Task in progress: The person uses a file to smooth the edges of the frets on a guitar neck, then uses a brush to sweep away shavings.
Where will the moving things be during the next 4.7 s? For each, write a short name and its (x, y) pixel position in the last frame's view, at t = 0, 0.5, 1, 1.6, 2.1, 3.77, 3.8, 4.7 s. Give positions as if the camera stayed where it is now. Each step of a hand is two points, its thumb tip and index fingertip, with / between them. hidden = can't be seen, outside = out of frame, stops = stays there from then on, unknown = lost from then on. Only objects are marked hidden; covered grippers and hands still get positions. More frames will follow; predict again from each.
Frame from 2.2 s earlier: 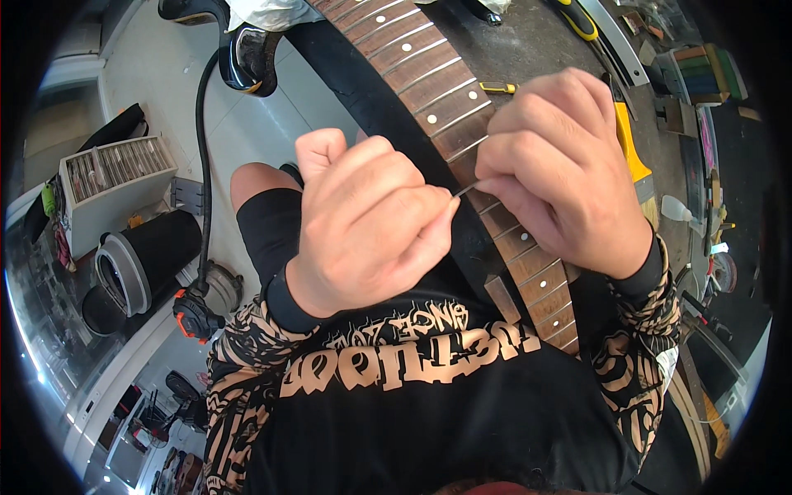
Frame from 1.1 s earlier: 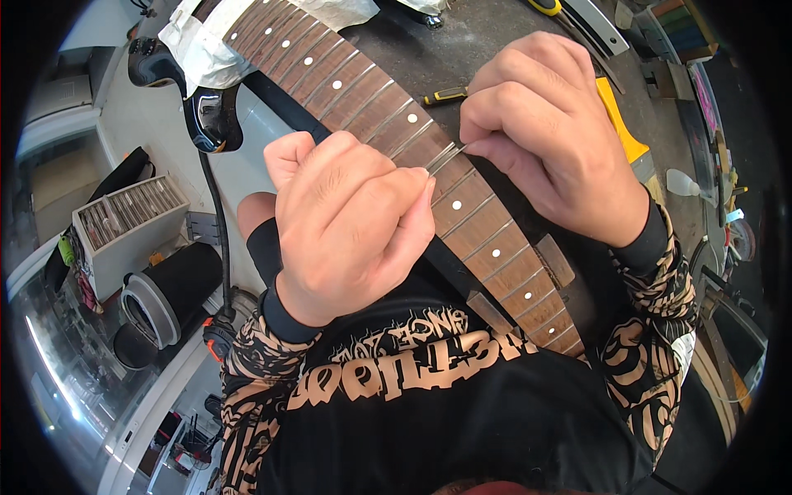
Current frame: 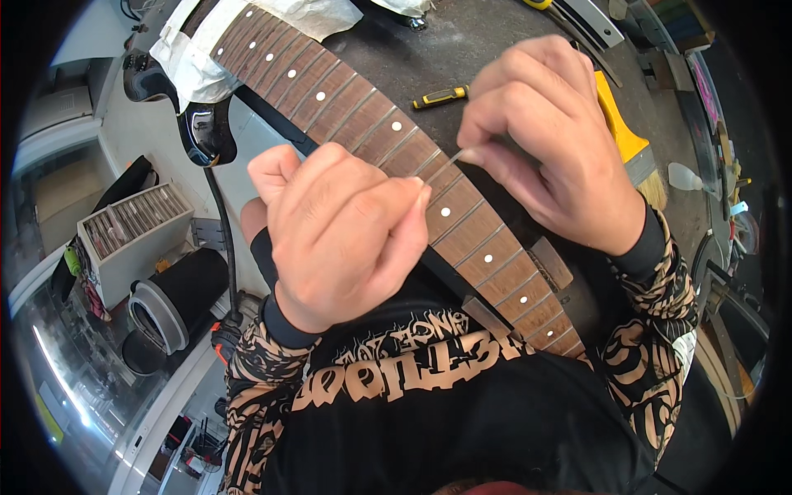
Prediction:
thin metal blade file: (442, 168) (436, 156) (440, 158) (449, 182) (427, 164) (435, 199) (435, 198) (407, 179)
left hand: (402, 186)/(413, 188) (403, 181)/(414, 181) (403, 180)/(413, 183) (406, 196)/(417, 199) (397, 188)/(406, 190) (392, 204)/(401, 205) (393, 206)/(403, 207) (375, 198)/(377, 200)
right hand: (475, 148)/(478, 134) (474, 140)/(475, 125) (477, 142)/(478, 130) (479, 161)/(482, 147) (468, 150)/(471, 138) (471, 172)/(468, 160) (473, 175)/(471, 164) (449, 159)/(439, 147)

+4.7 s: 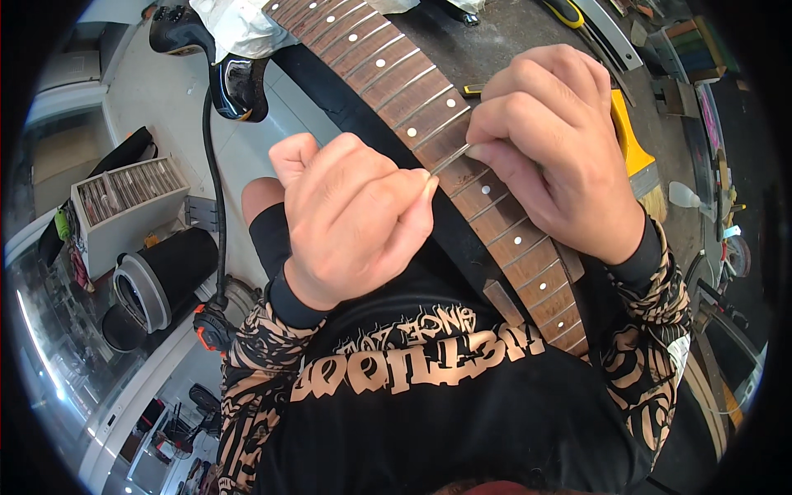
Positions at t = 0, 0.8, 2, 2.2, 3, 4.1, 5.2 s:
thin metal blade file: (450, 161) (451, 169) (438, 167) (453, 192) (453, 199) (428, 156) (456, 136)
left hand: (412, 177)/(423, 175) (418, 182)/(426, 182) (405, 182)/(410, 181) (419, 202)/(425, 204) (420, 210)/(424, 209) (391, 192)/(385, 197) (418, 157)/(423, 146)
right hand: (490, 149)/(488, 134) (483, 156)/(481, 142) (474, 155)/(470, 140) (486, 175)/(484, 164) (483, 182)/(479, 168) (514, 136)/(487, 87) (489, 129)/(483, 103)

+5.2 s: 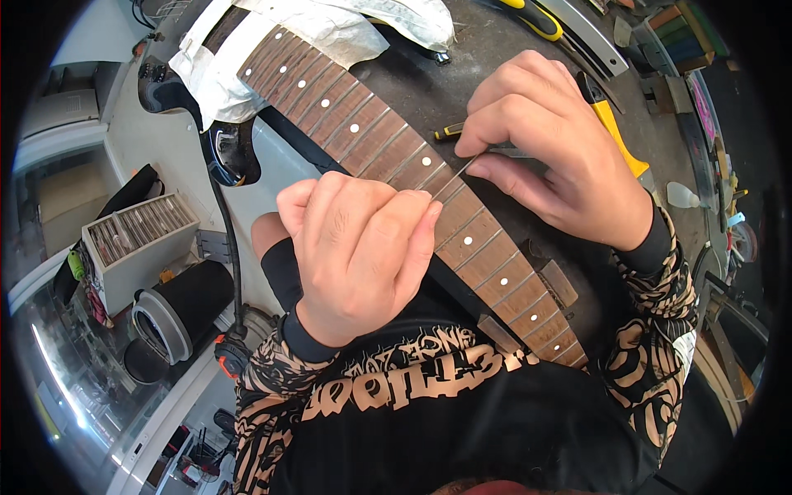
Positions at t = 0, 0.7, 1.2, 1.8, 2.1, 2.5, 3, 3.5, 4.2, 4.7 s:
thin metal blade file: (452, 181) (466, 203) (469, 205) (467, 191) (463, 191) (453, 189) (466, 201) (461, 192) (451, 194) (445, 193)
left hand: (419, 203)/(421, 197) (426, 209)/(432, 213) (427, 215)/(441, 214) (431, 206)/(443, 208) (427, 209)/(437, 212) (424, 206)/(435, 208) (433, 212)/(443, 218) (431, 205)/(441, 209) (429, 211)/(437, 213) (418, 209)/(430, 212)
right hand: (483, 167)/(474, 147) (491, 184)/(492, 173) (491, 186)/(494, 173) (490, 177)/(491, 162) (487, 178)/(490, 164) (480, 178)/(483, 165) (492, 184)/(493, 174) (485, 182)/(488, 169) (473, 185)/(478, 171) (474, 177)/(478, 167)

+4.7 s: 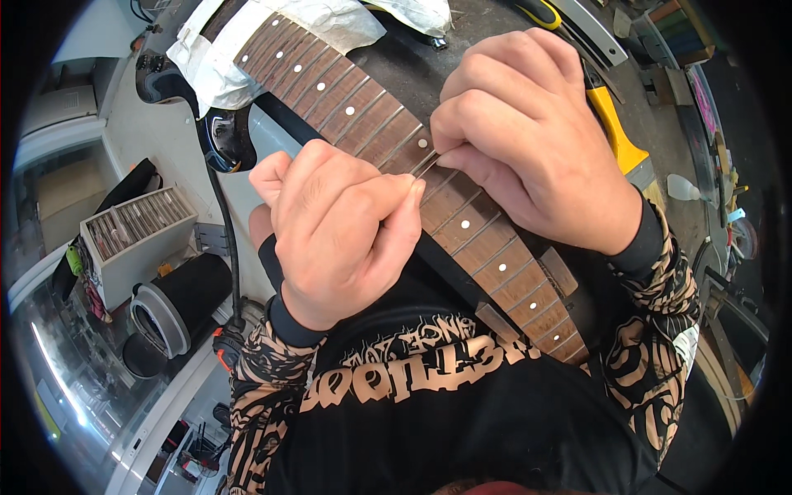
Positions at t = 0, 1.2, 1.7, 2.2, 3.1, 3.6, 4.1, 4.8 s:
thin metal blade file: (427, 168) (430, 176) (436, 167) (438, 193) (436, 193) (441, 180) (434, 180) (437, 199)
left hand: (400, 187)/(410, 188) (404, 189)/(409, 194) (404, 186)/(411, 185) (412, 204)/(418, 205) (412, 199)/(418, 205) (406, 199)/(410, 199) (406, 192)/(408, 203) (409, 202)/(413, 214)
right hand: (459, 152)/(461, 139) (444, 152)/(454, 141) (458, 151)/(468, 138) (465, 174)/(461, 162) (457, 172)/(457, 165) (470, 160)/(468, 148) (453, 158)/(453, 147) (455, 180)/(452, 165)

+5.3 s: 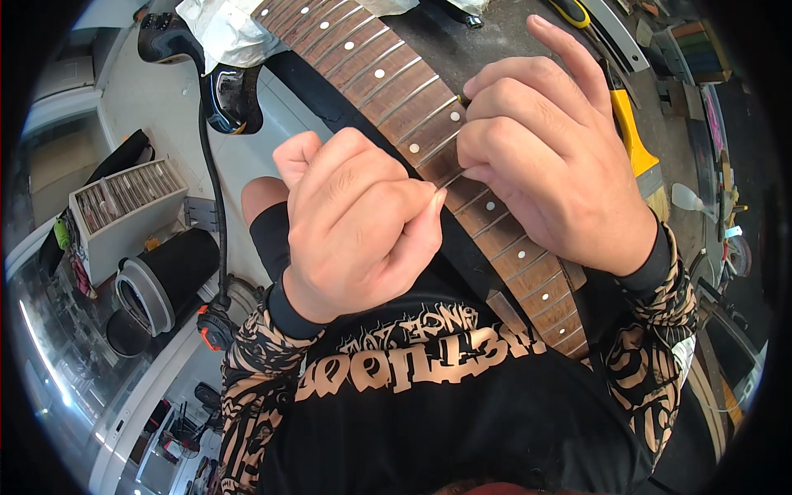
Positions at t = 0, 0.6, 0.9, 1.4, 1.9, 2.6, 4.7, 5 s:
thin metal blade file: (452, 181) (450, 176) (444, 163) (441, 156) (433, 164) (442, 177) (431, 185) (424, 157)
left hand: (418, 186)/(427, 197) (415, 191)/(425, 186) (413, 174)/(420, 172) (403, 174)/(411, 176) (397, 180)/(405, 181) (404, 187)/(413, 190) (402, 189)/(405, 200) (398, 178)/(393, 189)
right hand: (473, 159)/(475, 146) (477, 161)/(479, 148) (468, 142)/(473, 132) (471, 132)/(478, 121) (464, 143)/(468, 132) (466, 156)/(471, 145) (453, 161)/(463, 149) (461, 116)/(463, 107)

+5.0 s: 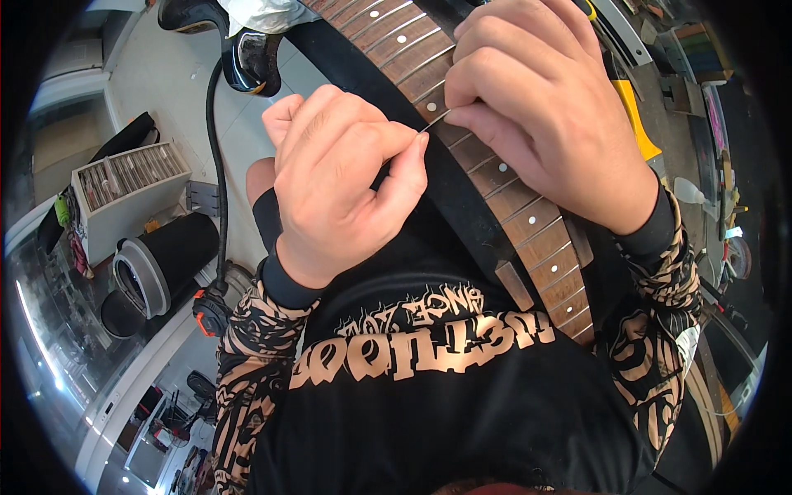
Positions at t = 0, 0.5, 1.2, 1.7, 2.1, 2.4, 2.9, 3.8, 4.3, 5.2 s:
thin metal blade file: (434, 123) (443, 130) (444, 158) (452, 152) (449, 128) (452, 114) (470, 120) (475, 131) (468, 111) (468, 100)
left hand: (408, 144)/(404, 150) (410, 156)/(408, 161) (405, 163)/(412, 164) (415, 160)/(421, 166) (413, 146)/(421, 151) (418, 129)/(423, 133) (421, 138)/(436, 134) (428, 142)/(444, 139) (428, 133)/(444, 128) (434, 127)/(439, 123)
right hand: (471, 87)/(473, 76) (471, 125)/(470, 94) (477, 140)/(480, 125) (485, 134)/(491, 120) (481, 117)/(486, 102) (478, 103)/(480, 86) (505, 114)/(491, 67) (505, 113)/(516, 100) (506, 101)/(515, 87) (505, 97)/(513, 81)

